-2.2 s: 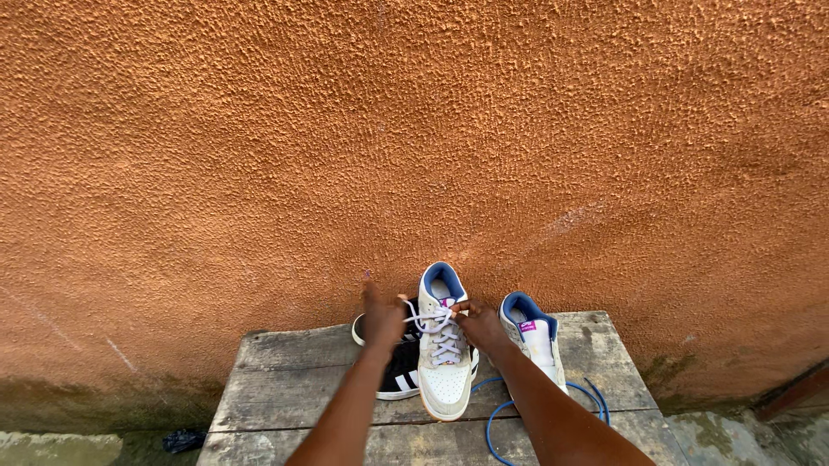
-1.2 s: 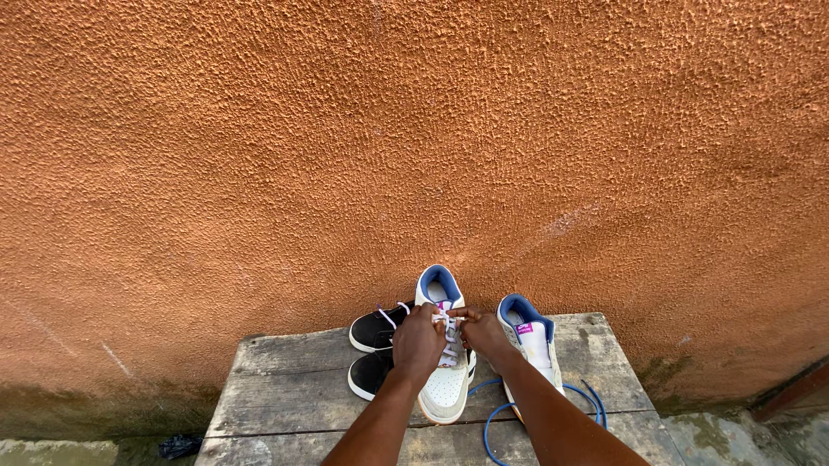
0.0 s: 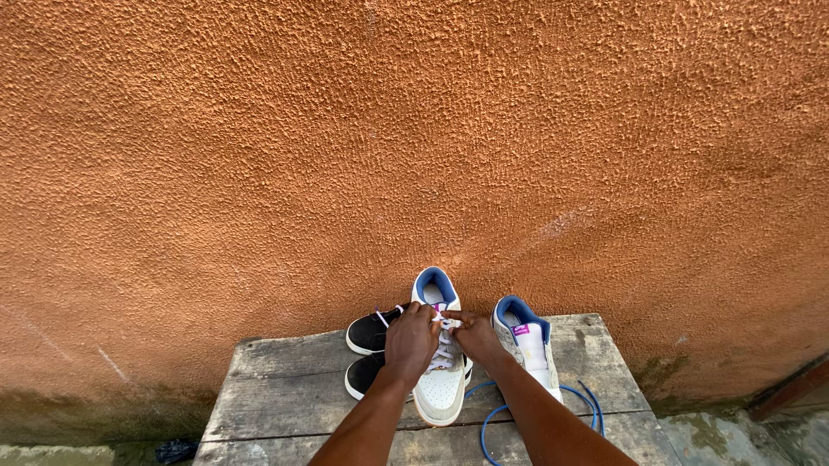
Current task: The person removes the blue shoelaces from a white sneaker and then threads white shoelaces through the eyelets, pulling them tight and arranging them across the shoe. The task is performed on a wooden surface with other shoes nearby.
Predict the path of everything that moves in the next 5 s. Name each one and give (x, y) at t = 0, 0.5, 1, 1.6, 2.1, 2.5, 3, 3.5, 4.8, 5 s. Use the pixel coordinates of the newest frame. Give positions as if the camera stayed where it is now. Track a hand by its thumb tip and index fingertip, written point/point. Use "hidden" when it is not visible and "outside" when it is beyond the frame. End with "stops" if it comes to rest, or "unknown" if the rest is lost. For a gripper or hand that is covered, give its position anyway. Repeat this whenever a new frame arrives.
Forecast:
left hand: (438, 323)/(432, 316) (424, 319)/(418, 318) (421, 324)/(420, 317) (411, 356)/(403, 342) (344, 279)/(356, 281) (430, 324)/(425, 318) (438, 338)/(434, 311) (432, 337)/(432, 324) (347, 298)/(351, 300) (348, 294)/(350, 288)
right hand: (448, 330)/(442, 313) (450, 331)/(441, 316) (448, 333)/(442, 316) (450, 332)/(443, 315) (450, 330)/(443, 313) (447, 330)/(444, 315) (446, 329)/(452, 320) (466, 316)/(470, 311) (529, 308)/(513, 313) (504, 312)/(493, 316)

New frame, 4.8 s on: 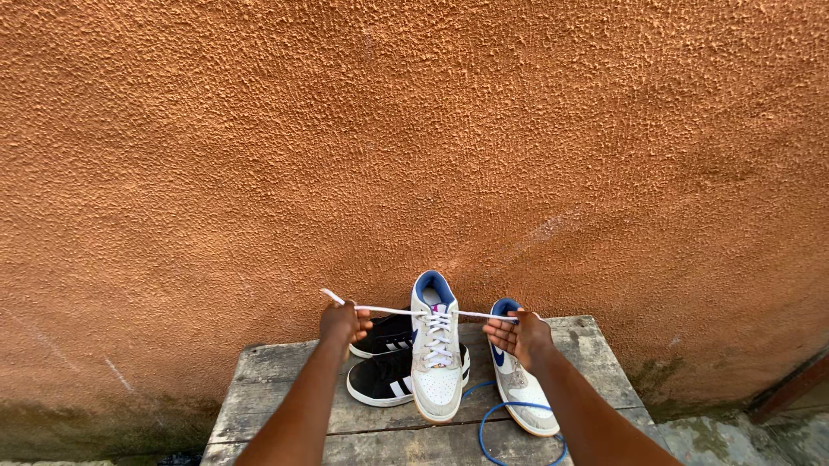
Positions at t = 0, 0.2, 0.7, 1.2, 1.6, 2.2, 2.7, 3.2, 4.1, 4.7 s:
left hand: (349, 302)/(353, 305) (350, 298)/(351, 293) (435, 359)/(408, 318) (431, 358)/(415, 353) (438, 358)/(421, 348) (431, 360)/(409, 342) (430, 361)/(409, 345) (434, 360)/(410, 341) (432, 361)/(413, 346) (432, 361)/(410, 334)
right hand: (522, 308)/(507, 314) (498, 312)/(488, 317) (445, 355)/(453, 313) (443, 360)/(462, 333) (444, 359)/(458, 341) (442, 360)/(460, 334) (443, 360)/(458, 334) (442, 358)/(451, 342) (445, 355)/(451, 349) (445, 357)/(453, 338)

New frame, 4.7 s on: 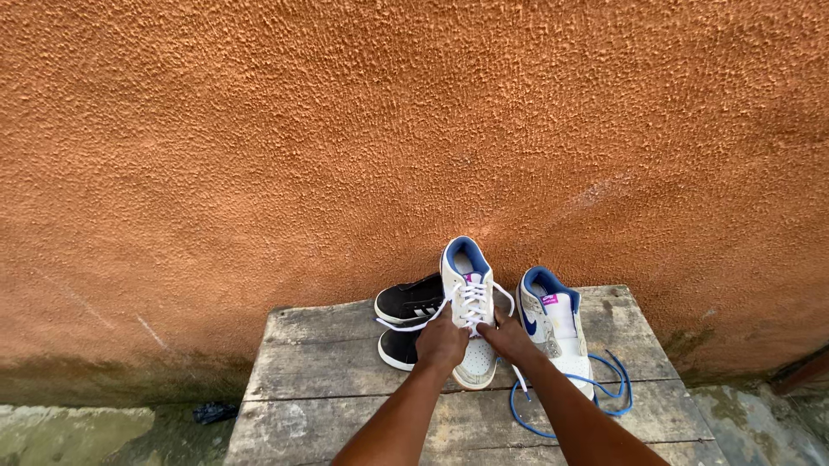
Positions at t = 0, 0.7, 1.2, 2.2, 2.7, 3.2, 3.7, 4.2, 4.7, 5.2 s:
left hand: (469, 332)/(444, 303) (468, 329)/(442, 301) (470, 326)/(444, 293) (461, 301)/(442, 285) (455, 282)/(455, 280) (428, 294)/(429, 290) stops
right hand: (480, 327)/(486, 307) (480, 327)/(484, 307) (479, 326)/(483, 305) (479, 290)/(477, 282) (474, 289)/(480, 283) (499, 289)/(494, 290) (475, 286)/(477, 285) (499, 288)/(495, 293) (487, 287)/(485, 294) (493, 281)/(490, 288)

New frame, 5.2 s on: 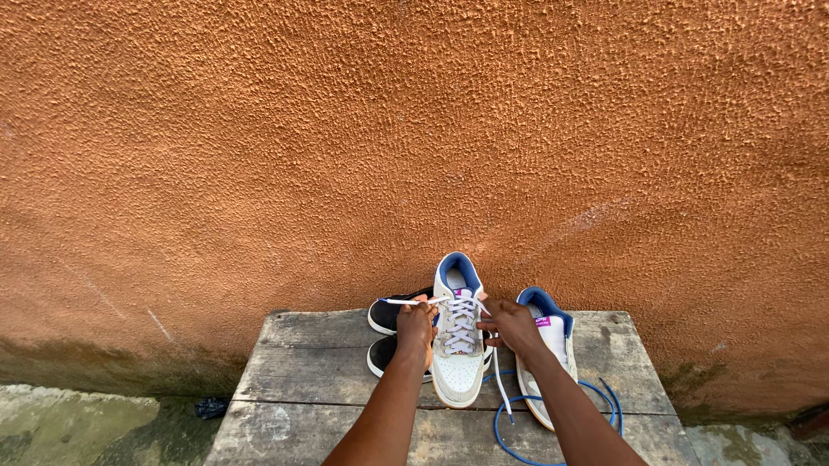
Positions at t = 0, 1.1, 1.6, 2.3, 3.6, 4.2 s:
left hand: (422, 303)/(425, 298) (424, 303)/(429, 298) (427, 302)/(432, 299) (422, 300)/(429, 296) (449, 306)/(448, 295) (462, 318)/(451, 300)
right hand: (486, 300)/(485, 307) (504, 299)/(495, 309) (484, 300)/(477, 306) (499, 305)/(489, 316) (492, 304)/(488, 318) (478, 300)/(485, 316)

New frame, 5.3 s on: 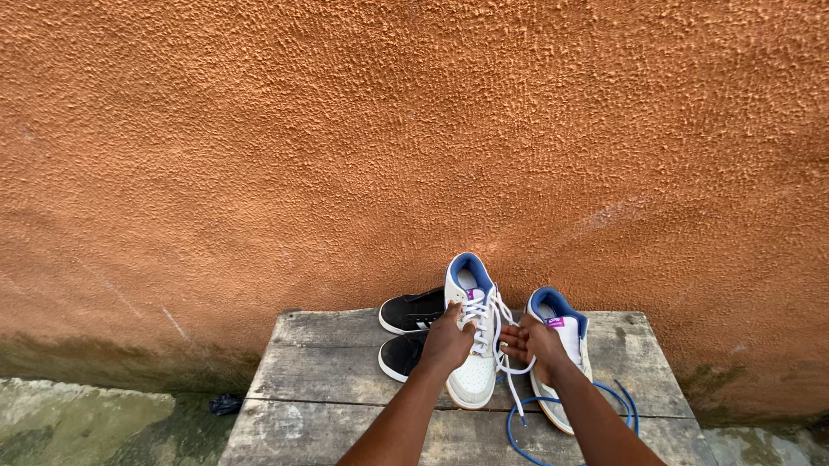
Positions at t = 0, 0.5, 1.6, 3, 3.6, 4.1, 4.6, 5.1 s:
left hand: (472, 324)/(457, 303) (472, 326)/(457, 304) (472, 305)/(471, 299) (453, 294)/(447, 287) (445, 294)/(439, 293) (465, 296)/(454, 290) (436, 307)/(426, 299) (452, 291)/(444, 282)
right hand: (522, 318)/(520, 333) (536, 302)/(525, 292) (480, 318)/(495, 303) stops

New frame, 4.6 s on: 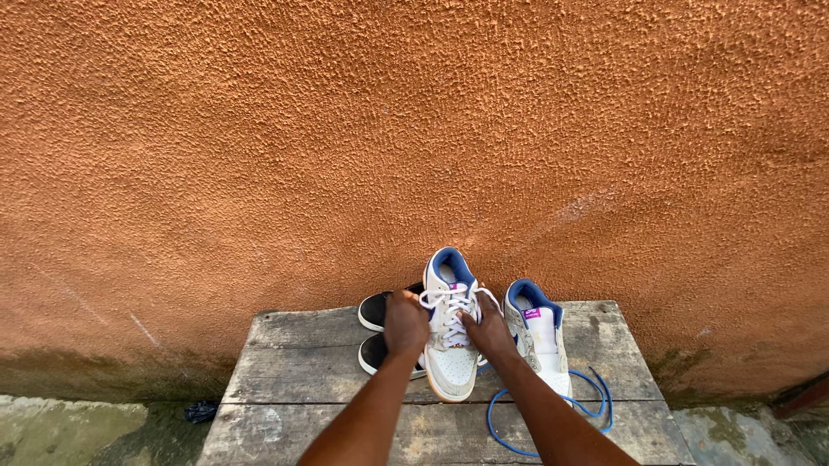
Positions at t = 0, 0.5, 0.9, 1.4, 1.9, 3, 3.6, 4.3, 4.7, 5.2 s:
left hand: (418, 302)/(408, 295) (433, 286)/(425, 278) (443, 291)/(440, 292) (454, 305)/(446, 296) (440, 293)/(432, 295) (431, 293)/(423, 289) (430, 294)/(428, 287) (436, 290)/(431, 288) (420, 291)/(418, 286) (433, 291)/(429, 287)
right hand: (460, 313)/(481, 290) (462, 314)/(481, 292) (460, 317)/(480, 295) (461, 314)/(483, 290) (459, 314)/(480, 291) (531, 264)/(504, 270) (492, 304)/(484, 304) (456, 307)/(466, 295) (455, 309)/(467, 297) (454, 309)/(472, 293)

